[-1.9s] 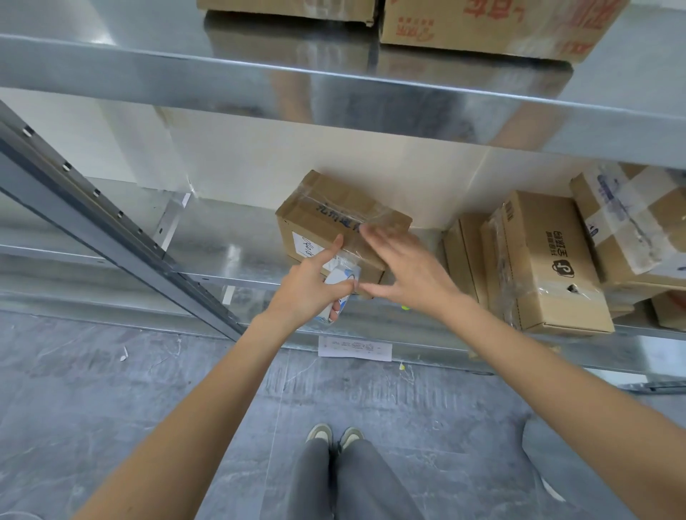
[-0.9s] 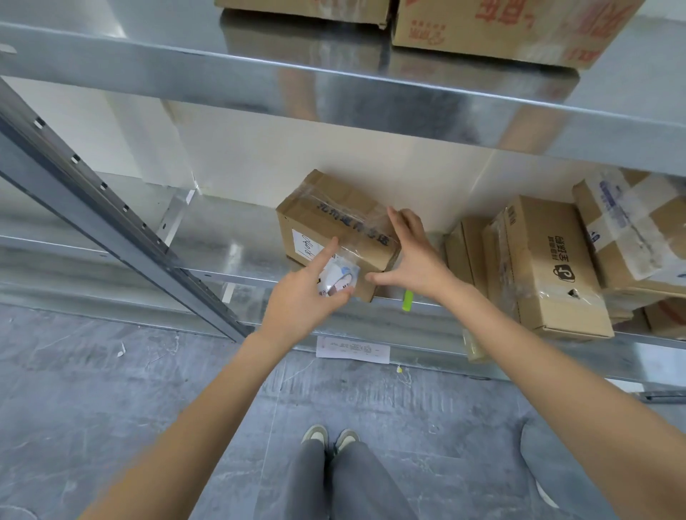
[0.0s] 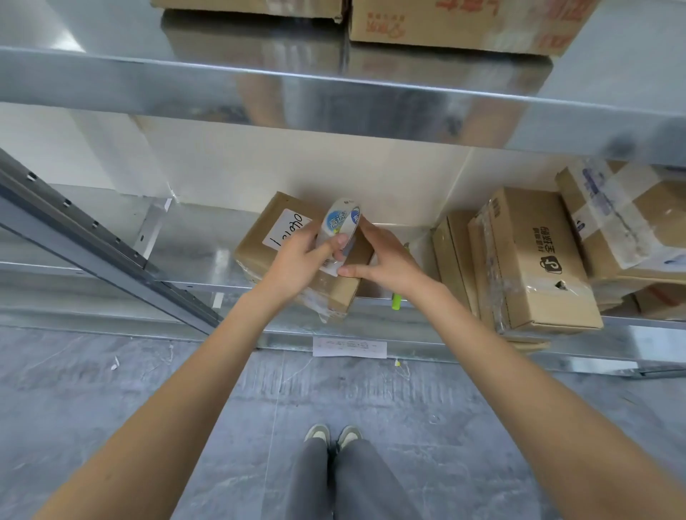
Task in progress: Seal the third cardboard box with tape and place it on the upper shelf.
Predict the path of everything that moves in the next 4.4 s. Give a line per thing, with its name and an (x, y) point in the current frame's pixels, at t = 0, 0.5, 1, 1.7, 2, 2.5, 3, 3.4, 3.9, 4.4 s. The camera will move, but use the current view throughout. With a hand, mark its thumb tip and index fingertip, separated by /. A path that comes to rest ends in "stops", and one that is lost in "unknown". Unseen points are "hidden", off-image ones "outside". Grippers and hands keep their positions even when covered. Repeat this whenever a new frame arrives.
brown box with handwritten white label: (304, 253) (302, 254) (299, 255) (301, 255) (297, 258) (305, 250) (300, 250) (290, 256) (308, 250) (305, 250)
roll of clear tape: (339, 229) (315, 261) (313, 283) (305, 324) (299, 335) (293, 324) (294, 318) (319, 241) (346, 227) (305, 236)
left hand: (344, 234)/(343, 244) (325, 237)/(321, 256) (308, 262)/(321, 289) (317, 311)/(301, 261) (319, 318)/(298, 266) (312, 299)/(304, 257) (310, 292)/(293, 256) (326, 257)/(325, 258) (357, 205)/(340, 243) (330, 197)/(319, 224)
right hand: (335, 270)/(349, 218) (338, 275)/(353, 216) (337, 277)/(354, 215) (337, 279)/(353, 215) (340, 235)/(341, 206) (317, 317)/(306, 274) (329, 308)/(344, 227) (343, 273)/(338, 261) (334, 267)/(343, 247) (334, 256)/(355, 224)

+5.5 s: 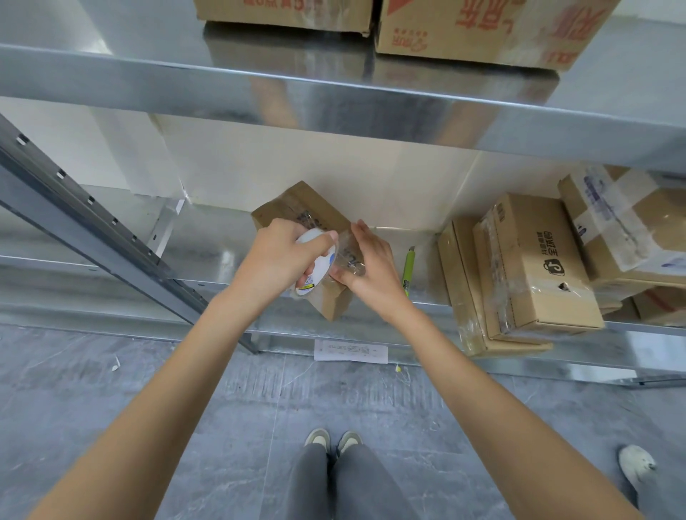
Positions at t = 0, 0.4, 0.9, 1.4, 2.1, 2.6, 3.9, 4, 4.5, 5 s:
roll of clear tape: (314, 261) (307, 282) (303, 290) (305, 295) (304, 299) (294, 307) (316, 307) (315, 302) (309, 262) (306, 273)
left hand: (333, 233)/(317, 262) (326, 269)/(318, 243) (317, 274)/(324, 267) (316, 284)/(326, 277) (316, 290)/(322, 279) (318, 301)/(302, 300) (335, 285)/(337, 277) (335, 275)/(331, 266) (348, 243)/(324, 252) (346, 244)/(338, 253)
right hand: (329, 266)/(355, 221) (327, 267)/(354, 222) (334, 264)/(350, 224) (331, 265)/(349, 225) (326, 279)/(337, 230) (322, 293)/(319, 254) (346, 275)/(349, 217) (349, 271)/(351, 221) (348, 274)/(344, 273) (311, 298)/(355, 235)

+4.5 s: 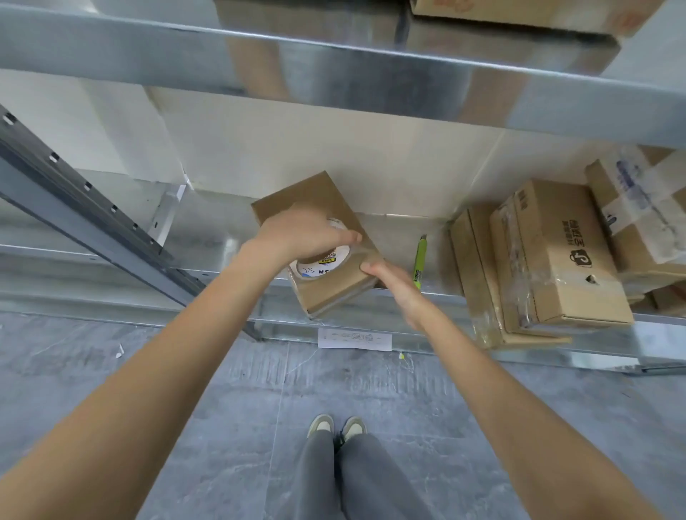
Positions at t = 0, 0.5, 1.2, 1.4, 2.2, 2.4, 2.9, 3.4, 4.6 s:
brown box with handwritten white label: (317, 243) (313, 244) (289, 249) (290, 247) stops
roll of clear tape: (320, 253) (317, 264) (299, 252) (295, 255) (285, 257) (283, 257) (281, 252) stops
green utility knife: (419, 263) (419, 263) (419, 263) (419, 263) (419, 263) (419, 263) (414, 261) (409, 259) (353, 262)
left hand: (362, 233)/(336, 242) (360, 234)/(350, 243) (347, 231)/(341, 228) (332, 225)/(318, 246) (323, 248)/(301, 257) (319, 247)/(297, 264) (315, 237)/(308, 253) (313, 231)/(310, 253) (310, 233)/(306, 254)
right hand: (360, 265)/(355, 264) (322, 290)/(367, 224) (300, 281)/(344, 226) (290, 282)/(343, 226) (285, 288)/(342, 228) (285, 286)/(341, 228) (382, 244)/(419, 234) (415, 271)/(411, 274) (358, 263)/(356, 276)

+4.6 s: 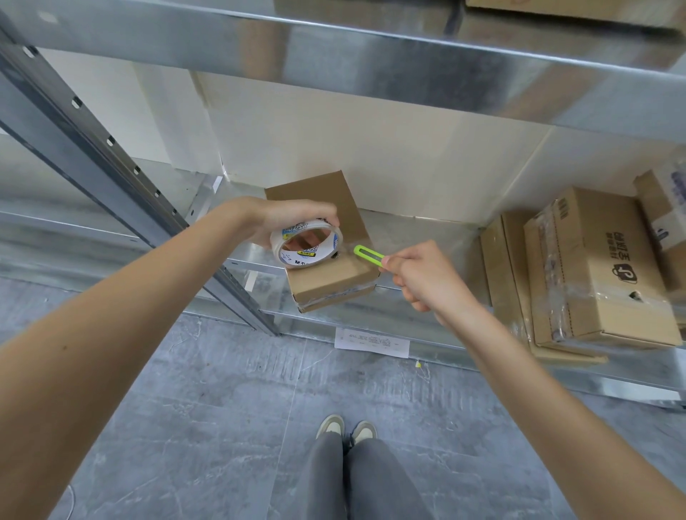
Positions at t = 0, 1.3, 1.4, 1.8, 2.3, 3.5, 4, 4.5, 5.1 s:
brown box with handwritten white label: (323, 240) (323, 240) (323, 240) (322, 237) (321, 232) (337, 233) stops
roll of clear tape: (308, 243) (294, 236) (292, 237) (280, 234) (280, 247) (365, 247) (357, 238) (217, 191) (249, 233)
green utility knife: (382, 259) (424, 249) (439, 257) stops
left hand: (341, 227)/(335, 248) (315, 213)/(325, 239) (313, 211)/(322, 239) (283, 205)/(314, 217) (276, 220)/(304, 224) (377, 262)/(354, 217) (384, 259)/(378, 231) (247, 210)/(241, 191) (254, 235)/(259, 219)
right hand: (386, 261)/(382, 274) (416, 255)/(440, 236) (351, 259)/(396, 227) (308, 290)/(350, 244) (300, 292)/(341, 247) (380, 224)/(379, 228) (379, 224)/(380, 227) (347, 249)/(380, 212) (360, 261)/(386, 220)

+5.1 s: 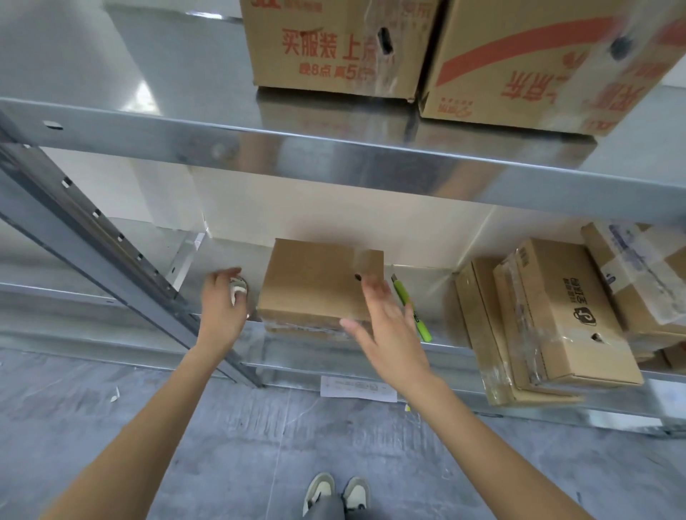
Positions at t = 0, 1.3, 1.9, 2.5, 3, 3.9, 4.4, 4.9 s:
brown box with handwritten white label: (320, 287) (323, 288) (345, 292) (346, 291) (345, 303) (353, 300) (348, 312) (348, 283)
left hand: (238, 293)/(242, 276) (272, 269)/(263, 258) (311, 248)/(287, 247) (307, 249)/(290, 260) (276, 240)/(295, 253) (318, 265)/(312, 274) (290, 252)/(313, 271) (313, 248)/(306, 269)
right hand: (344, 316)/(366, 274) (356, 320)/(379, 282) (389, 247)/(404, 251) (344, 348)/(369, 301) (388, 276)/(405, 278) (352, 357)/(373, 310) (383, 300)/(377, 285) (380, 241)/(384, 232)

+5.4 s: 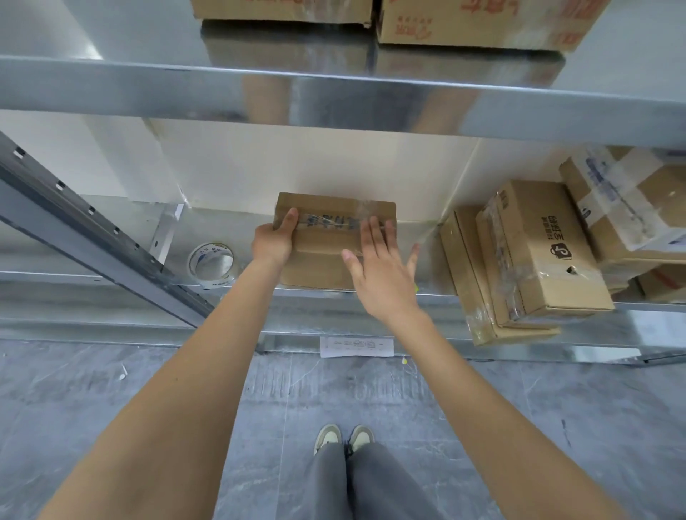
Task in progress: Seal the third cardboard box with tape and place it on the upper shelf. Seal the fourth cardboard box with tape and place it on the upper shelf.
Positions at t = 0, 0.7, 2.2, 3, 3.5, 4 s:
brown box with handwritten white label: (336, 241) (350, 279) outside outside outside outside
left hand: (294, 207)/(293, 230) (273, 246)/(284, 261) unknown
right hand: (348, 249)/(365, 221) (428, 255)/(414, 255) unknown

